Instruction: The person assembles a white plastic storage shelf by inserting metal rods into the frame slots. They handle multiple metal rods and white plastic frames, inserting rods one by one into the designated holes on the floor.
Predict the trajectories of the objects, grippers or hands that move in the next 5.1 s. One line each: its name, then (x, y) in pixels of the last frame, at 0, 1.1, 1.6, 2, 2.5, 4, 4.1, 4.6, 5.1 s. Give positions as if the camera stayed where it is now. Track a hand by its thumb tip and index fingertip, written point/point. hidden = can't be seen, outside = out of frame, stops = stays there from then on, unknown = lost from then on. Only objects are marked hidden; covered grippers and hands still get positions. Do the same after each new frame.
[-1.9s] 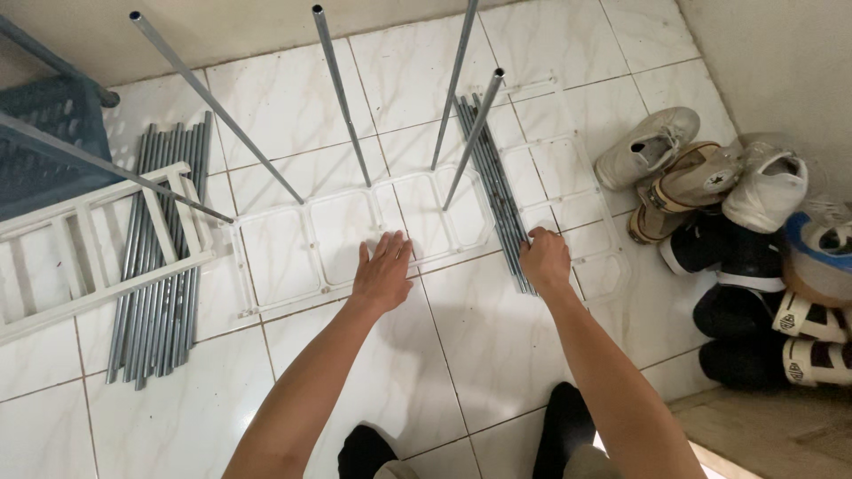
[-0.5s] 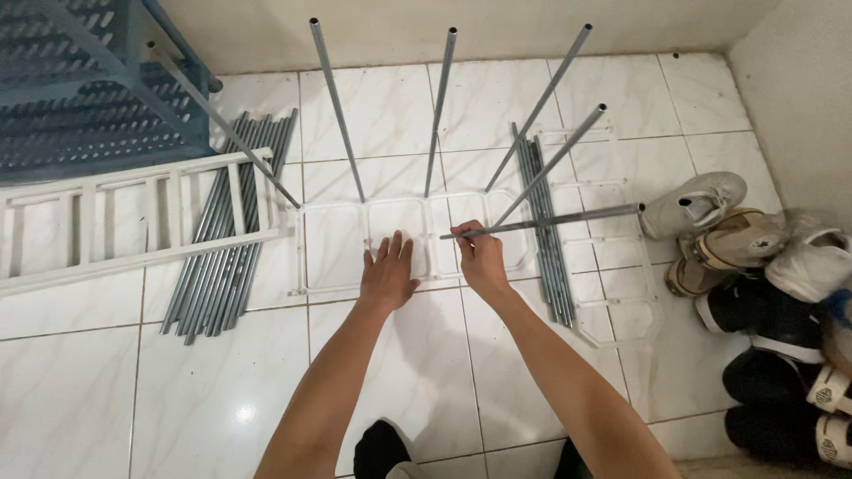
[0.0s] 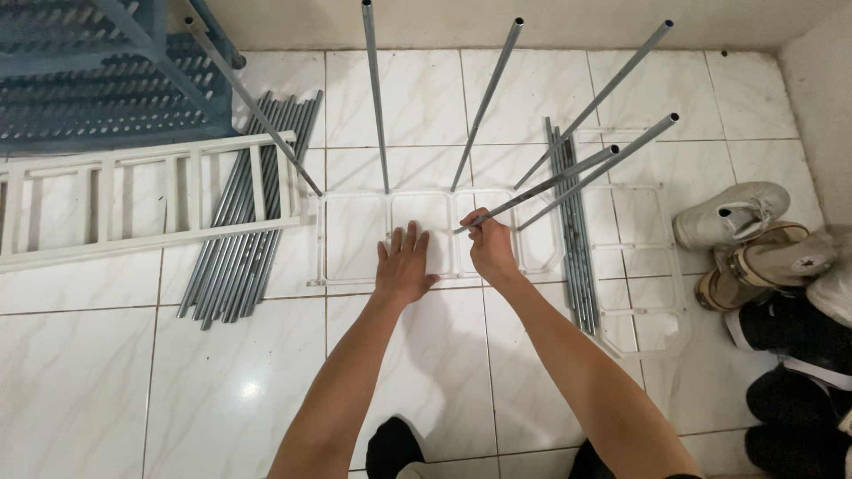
gray metal rod: (537, 190) (513, 181) (507, 172) (480, 170) (498, 172) (506, 169) (501, 169) (494, 163) (502, 165)
right hand: (479, 229)/(466, 226) (481, 231)/(464, 228) (473, 229)/(460, 225) (459, 223)/(456, 223) stops

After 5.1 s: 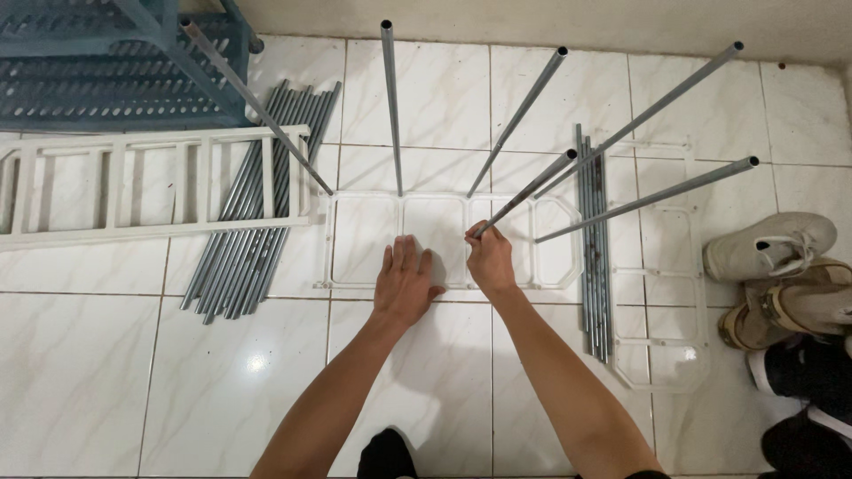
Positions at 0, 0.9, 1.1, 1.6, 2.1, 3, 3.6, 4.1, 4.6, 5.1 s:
gray metal rod: hidden hidden hidden hidden (591, 233) (600, 200) (388, 175) (319, 202) (324, 209) (364, 216)
left hand: (443, 291)/(424, 251) (482, 307)/(481, 273) (511, 312)/(519, 280) (509, 313)/(521, 292) (502, 309)/(524, 289) (538, 295)/(531, 280) (421, 248)/(418, 246) (383, 236)/(382, 229) (383, 235)/(381, 231) (387, 238)/(390, 237)
right hand: (473, 236)/(472, 233) (534, 284)/(541, 273) (579, 298)/(587, 289) (583, 308)/(598, 311) (586, 316)/(592, 320) (509, 300)/(512, 283) (450, 304)/(451, 278) (403, 286)/(411, 242) (401, 287)/(402, 245) (399, 286)/(401, 245)

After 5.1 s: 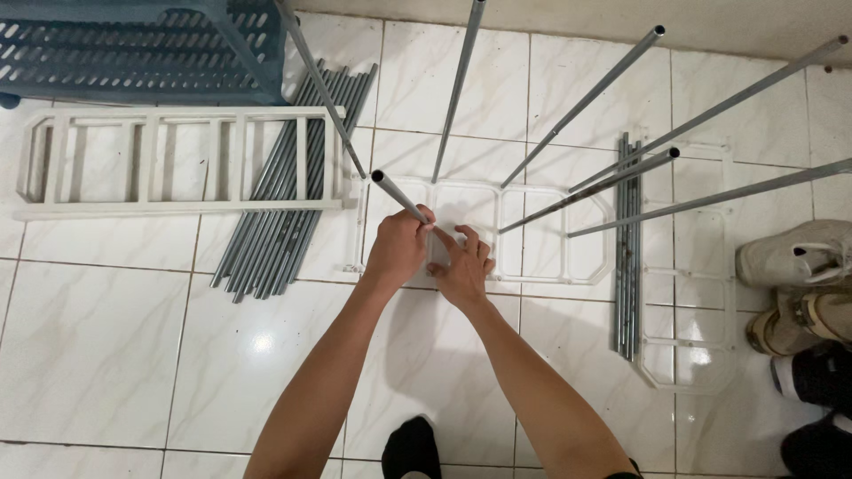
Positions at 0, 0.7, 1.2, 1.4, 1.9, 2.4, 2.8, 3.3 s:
gray metal rod: (405, 200) (444, 181) (428, 172) (430, 174) (441, 180) (435, 175) (456, 176) (450, 175)
left hand: (427, 224)/(430, 223) (432, 221)/(433, 218) (435, 214)/(440, 194) (434, 218)/(438, 211) stops

